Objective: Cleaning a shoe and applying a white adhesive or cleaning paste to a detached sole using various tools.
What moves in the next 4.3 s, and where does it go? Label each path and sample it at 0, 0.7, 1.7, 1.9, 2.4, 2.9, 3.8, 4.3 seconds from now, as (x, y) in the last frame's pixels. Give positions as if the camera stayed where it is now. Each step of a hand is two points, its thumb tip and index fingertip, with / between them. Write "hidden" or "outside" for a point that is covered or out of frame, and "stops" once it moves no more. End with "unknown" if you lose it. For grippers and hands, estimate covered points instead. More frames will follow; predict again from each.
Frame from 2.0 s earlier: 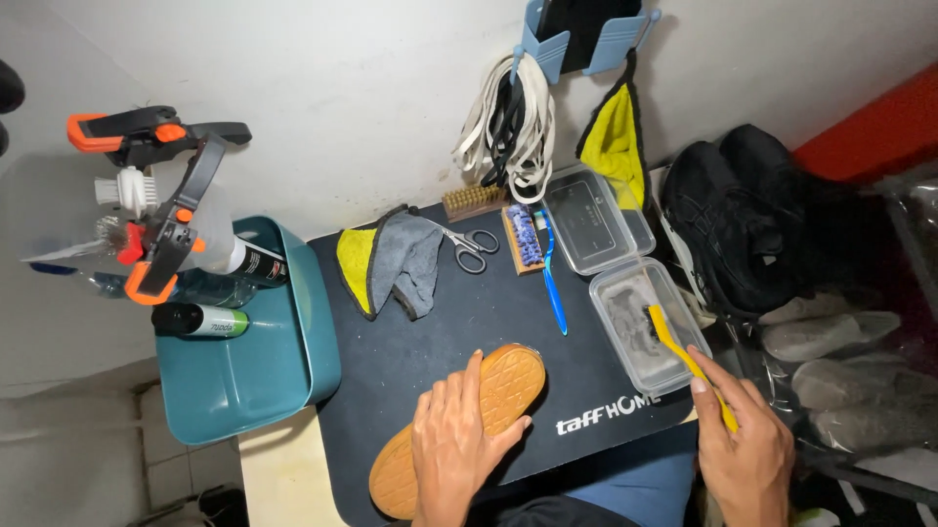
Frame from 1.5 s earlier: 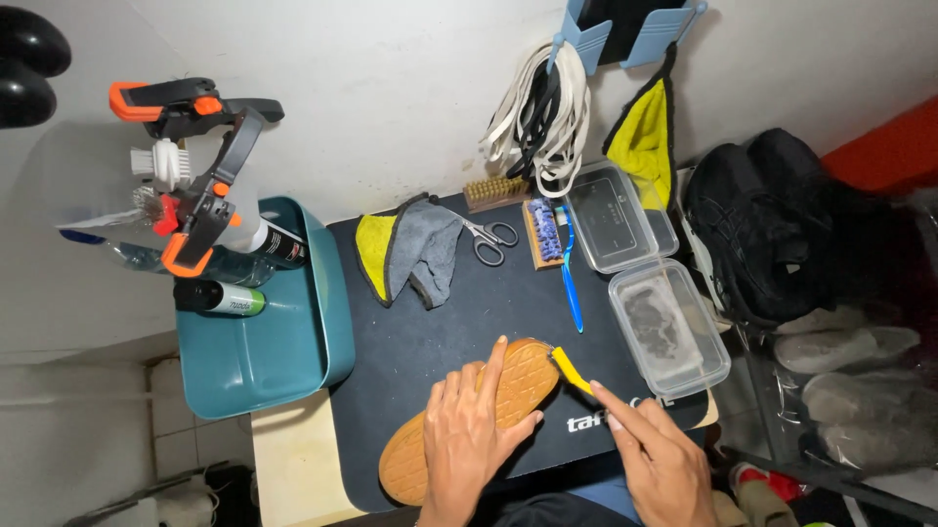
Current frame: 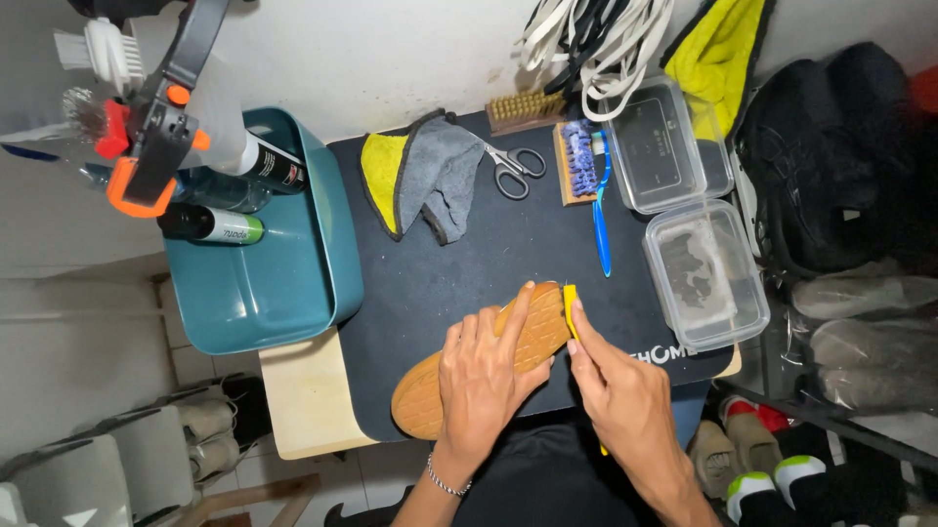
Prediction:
yellow toothbrush: (585, 359) (582, 352) (592, 355) (590, 386) (586, 364) (586, 337) (593, 355) (586, 344)
right hand: (578, 352)/(575, 307) (579, 338)/(576, 301) (587, 339)/(583, 304) (580, 369)/(576, 336) (576, 346)/(571, 312) (577, 315)/(578, 283) (586, 339)/(582, 301) (583, 324)/(585, 285)

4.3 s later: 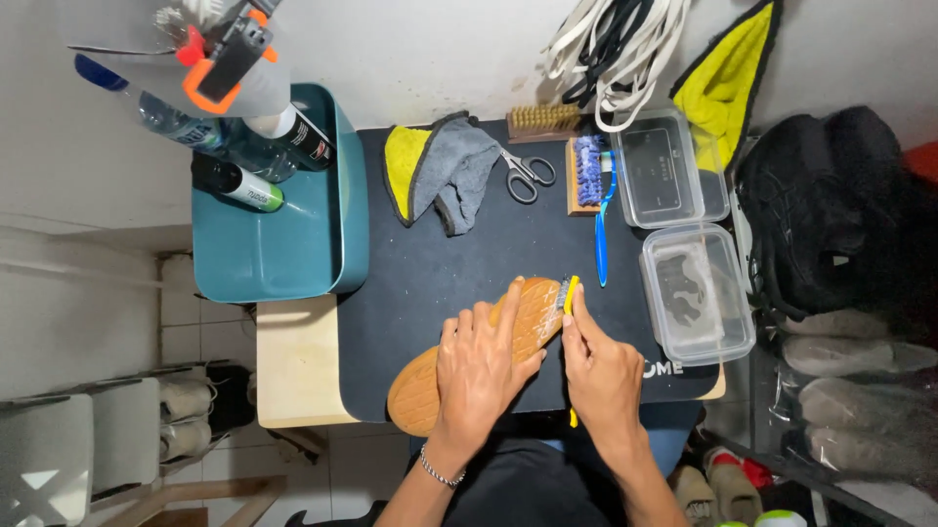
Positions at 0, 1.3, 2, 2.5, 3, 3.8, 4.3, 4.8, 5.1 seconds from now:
yellow toothbrush: (572, 344) (575, 346) (559, 383) (561, 345) (557, 352) (563, 333) (574, 366) (563, 366) (551, 402)
right hand: (571, 325)/(576, 288) (574, 326)/(584, 289) (553, 361)/(559, 319) (560, 323)/(566, 283) (559, 332)/(564, 288) (564, 313)/(565, 271) (571, 345)/(577, 305) (560, 348)/(566, 305) (546, 381)/(554, 337)

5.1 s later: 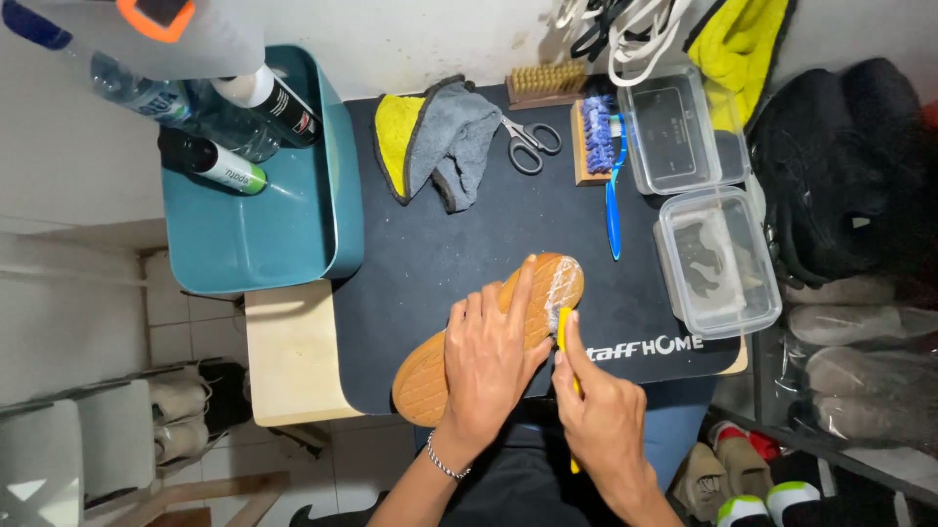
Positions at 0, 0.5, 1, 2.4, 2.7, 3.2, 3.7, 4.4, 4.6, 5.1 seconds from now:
tan rubber shoe sole: (488, 340) (478, 321) (467, 303) (466, 295) (473, 298) stops
yellow toothbrush: (570, 385) (589, 384) (575, 385) (573, 332) (557, 376) (556, 380) (574, 347) (560, 378) (582, 350) (577, 383)
left hand: (563, 330)/(528, 257) (534, 355)/(543, 268) (514, 338)/(551, 264) (527, 339)/(543, 260) (526, 341)/(545, 259) (530, 339)/(543, 259) (533, 339)/(542, 257) (532, 342)/(543, 265) stops
right hand: (563, 364)/(570, 317) (580, 363)/(583, 322) (566, 363)/(567, 323) (567, 309)/(576, 267) (547, 359)/(552, 317) (546, 359)/(553, 319) (572, 324)/(587, 284) (551, 356)/(561, 316) (581, 327)/(595, 286) (569, 360)/(583, 319)

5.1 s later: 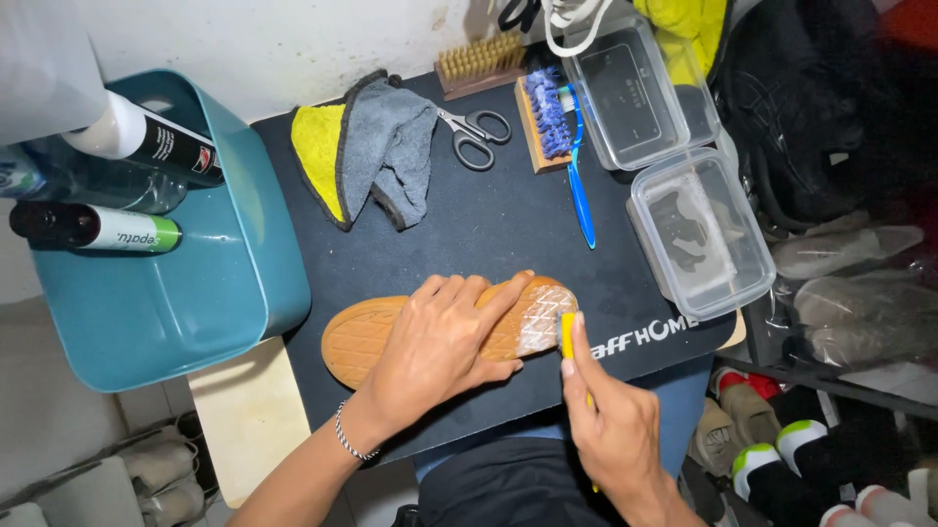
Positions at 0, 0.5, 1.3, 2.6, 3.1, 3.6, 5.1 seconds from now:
yellow toothbrush: (583, 397) (575, 408) (612, 361) (611, 342) (622, 353) (630, 357) (614, 347)
left hand: (523, 365)/(524, 277) (513, 370)/(524, 281) (494, 374)/(516, 288) (501, 380)/(498, 297) (502, 380)/(498, 295) (496, 380)/(507, 298) (503, 377)/(493, 303)
right hand: (571, 372)/(578, 324) (558, 388)/(555, 344) (587, 359)/(565, 317) (592, 336)/(568, 294) (600, 346)/(581, 304) (605, 364)/(575, 323) (593, 356)/(560, 318)

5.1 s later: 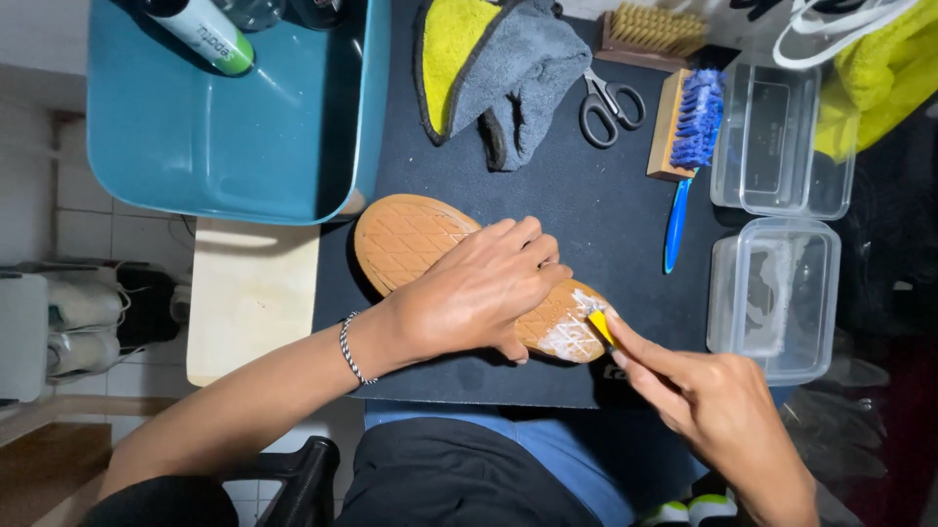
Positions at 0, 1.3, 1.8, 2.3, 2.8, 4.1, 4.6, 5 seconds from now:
yellow toothbrush: (657, 373) (639, 351) (626, 344) (624, 344) (630, 346) (616, 388) (585, 407) (573, 418)
right hand: (628, 374)/(611, 324) (605, 352)/(585, 301) (598, 340)/(576, 287) (595, 336)/(575, 284) (604, 336)/(588, 284) (604, 364)/(614, 317) (575, 381)/(584, 339) (560, 390)/(578, 351)

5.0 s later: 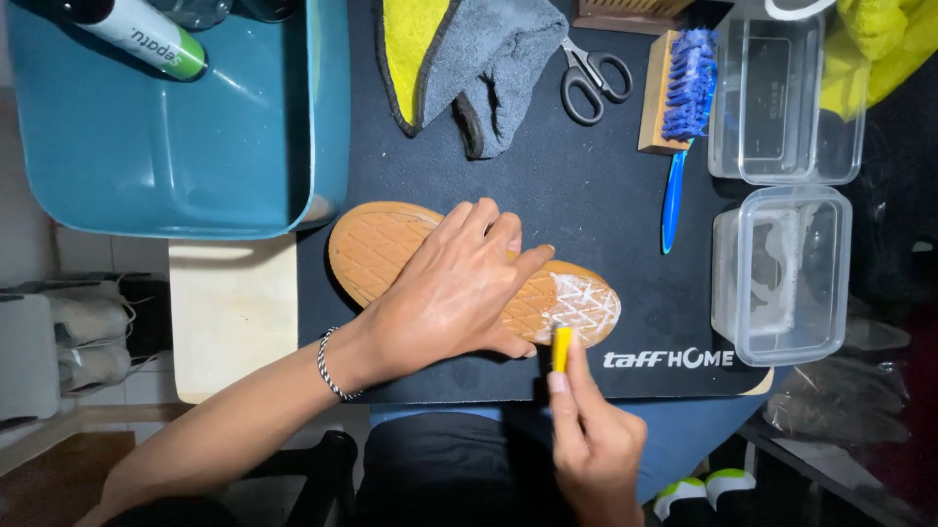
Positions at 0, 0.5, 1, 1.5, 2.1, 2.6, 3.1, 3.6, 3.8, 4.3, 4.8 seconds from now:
tan rubber shoe sole: (473, 278) (475, 279) (495, 279) stops
yellow toothbrush: (573, 413) (605, 408) (683, 414) (696, 387) (655, 378) (631, 379) (626, 384) (625, 395) (648, 427) (654, 427) (679, 378)
left hand: (530, 348)/(529, 262) (523, 354)/(533, 266) (523, 380)/(573, 297) (539, 393)/(562, 296) (544, 394)/(560, 300) (541, 388)/(571, 294) (545, 391)/(570, 296) (544, 392)/(567, 295) (543, 388)/(560, 295) (541, 388)/(559, 298) (545, 390)/(567, 294)
right hand: (559, 385)/(575, 343) (588, 379)/(597, 339) (649, 394)/(654, 385) (648, 369)/(653, 367) (604, 364)/(619, 371) (594, 350)/(623, 368) (581, 350)/(612, 364) (579, 357)/(614, 381) (602, 391)/(639, 428) (602, 388)/(641, 410) (615, 352)/(652, 372)

